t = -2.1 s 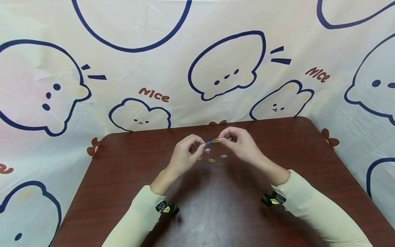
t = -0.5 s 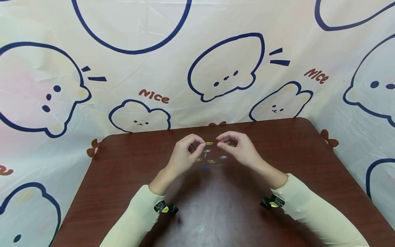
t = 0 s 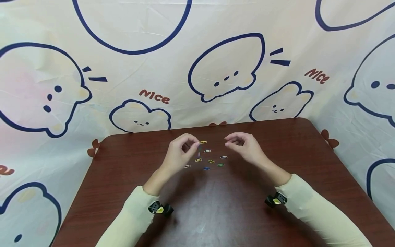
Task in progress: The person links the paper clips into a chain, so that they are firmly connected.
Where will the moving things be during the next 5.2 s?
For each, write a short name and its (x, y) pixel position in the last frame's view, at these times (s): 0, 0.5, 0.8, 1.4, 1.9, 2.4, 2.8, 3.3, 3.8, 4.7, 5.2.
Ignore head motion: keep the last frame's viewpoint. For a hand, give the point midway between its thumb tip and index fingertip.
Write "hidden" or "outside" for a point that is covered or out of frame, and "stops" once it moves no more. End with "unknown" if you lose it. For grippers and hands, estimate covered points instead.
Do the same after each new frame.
paper clip chain: (200, 148) (195, 149) (192, 151) (190, 151) (192, 151) (194, 150) (195, 150) (196, 150) (199, 149) (203, 150) (203, 150)
white paper clip: (223, 157) (223, 157) (223, 157) (223, 157) (221, 157) (221, 158) (220, 158) (223, 151) (219, 145) (206, 143) (207, 143)
left hand: (195, 144) (189, 145) (184, 146) (184, 146) (186, 146) (188, 145) (188, 145) (189, 144) (193, 144) (198, 146) (198, 146)
right hand: (221, 143) (225, 145) (226, 148) (222, 154) (218, 156) (218, 157) (219, 158) (220, 151) (218, 146) (206, 143) (207, 143)

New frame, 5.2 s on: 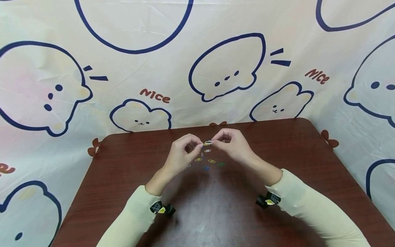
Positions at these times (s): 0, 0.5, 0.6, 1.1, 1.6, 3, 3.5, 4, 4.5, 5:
paper clip chain: (203, 150) (201, 147) (201, 148) (202, 148) (209, 149) (201, 153) (197, 153) stops
white paper clip: (208, 142) (209, 141) (209, 141) (208, 139) (209, 140) (203, 144) (198, 145) stops
left hand: (198, 145) (195, 143) (195, 143) (196, 145) (197, 144) (194, 145) (188, 146) stops
right hand: (207, 143) (209, 141) (209, 141) (208, 140) (208, 141) (215, 146) (222, 153) (223, 157) (221, 162) (216, 164)

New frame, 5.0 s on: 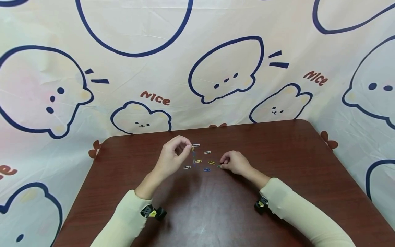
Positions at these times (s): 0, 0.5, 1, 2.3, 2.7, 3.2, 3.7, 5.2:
paper clip chain: (194, 154) (194, 154) (195, 154) (195, 154) (196, 153) (198, 154) (199, 153) (207, 151)
white paper clip: (196, 145) (196, 146) (197, 145) (196, 144) (198, 144) (200, 145) (201, 145) (205, 144)
green paper clip: (219, 166) (219, 166) (219, 166) (222, 152) (219, 146) (206, 144) (201, 143) (204, 141)
left hand: (187, 147) (187, 147) (188, 147) (187, 146) (190, 146) (192, 146) (193, 146) (195, 145)
right hand: (216, 165) (217, 166) (218, 166) (222, 153) (219, 148) (205, 145) (201, 144) (204, 141)

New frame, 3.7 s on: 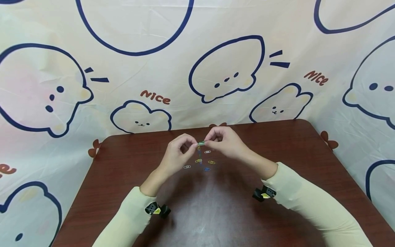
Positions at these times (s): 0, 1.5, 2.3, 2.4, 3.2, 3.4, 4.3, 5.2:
paper clip chain: (199, 152) (207, 151) (198, 152) (196, 153) (180, 154) (180, 155) (183, 153) (185, 154)
white paper clip: (201, 145) (205, 144) (196, 146) (195, 146) (179, 148) (179, 148) (181, 146) (182, 146)
green paper clip: (201, 143) (205, 140) (200, 142) (198, 142) (182, 143) (181, 143) (184, 141) (185, 142)
left hand: (193, 145) (195, 145) (192, 144) (190, 144) (173, 145) (172, 145) (175, 143) (177, 144)
right hand: (201, 143) (204, 141) (202, 143) (204, 143) (212, 154) (211, 156) (208, 162) (212, 161)

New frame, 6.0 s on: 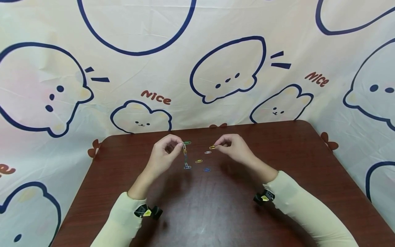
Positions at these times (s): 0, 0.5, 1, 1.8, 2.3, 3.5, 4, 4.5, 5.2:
paper clip chain: (185, 154) (188, 154) (190, 154) (191, 155) (192, 155) (202, 152) (196, 152) (193, 153) (181, 155)
white paper clip: (185, 147) (187, 147) (188, 147) (190, 148) (191, 149) (201, 147) (195, 148) (190, 148) (178, 150)
green paper clip: (188, 143) (190, 143) (191, 143) (193, 144) (194, 145) (200, 143) (196, 143) (187, 143) (176, 146)
yellow paper clip: (212, 148) (210, 144) (202, 141) (194, 142) (195, 142) (198, 138) (198, 139) (190, 140) (179, 143)
left hand: (178, 144) (180, 144) (182, 144) (184, 145) (186, 146) (186, 145) (190, 141) (180, 140) (170, 143)
right hand: (211, 147) (208, 144) (201, 141) (194, 142) (194, 141) (197, 138) (196, 138) (195, 140) (207, 145)

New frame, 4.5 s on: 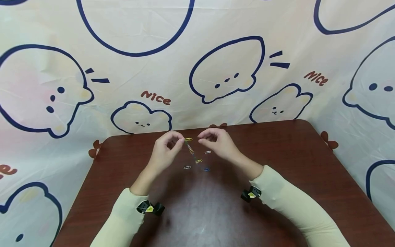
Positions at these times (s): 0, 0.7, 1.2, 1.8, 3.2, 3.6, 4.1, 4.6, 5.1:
paper clip chain: (192, 152) (180, 155) (180, 156) (181, 155) (181, 154) (185, 152) stops
white paper clip: (189, 148) (178, 150) (178, 150) (180, 149) (180, 149) (182, 148) (182, 148) (184, 148) (186, 149)
green paper clip: (186, 143) (175, 146) (176, 146) (179, 145) (180, 144) (180, 143) (181, 143) (183, 144) (184, 145)
yellow paper clip: (189, 139) (178, 142) (178, 141) (181, 141) (182, 140) (182, 140) (184, 139) stops
pale pink paper clip: (208, 152) (208, 152) (208, 152) (207, 152) (209, 148) (206, 145) (200, 141) (190, 140) (186, 140)
left hand: (180, 140) (170, 143) (170, 143) (173, 142) (174, 141) (174, 141) (176, 141) stops
right hand: (194, 140) (207, 145) (208, 150) (204, 152) (207, 149) (204, 146) (198, 142) (188, 141) (185, 141)

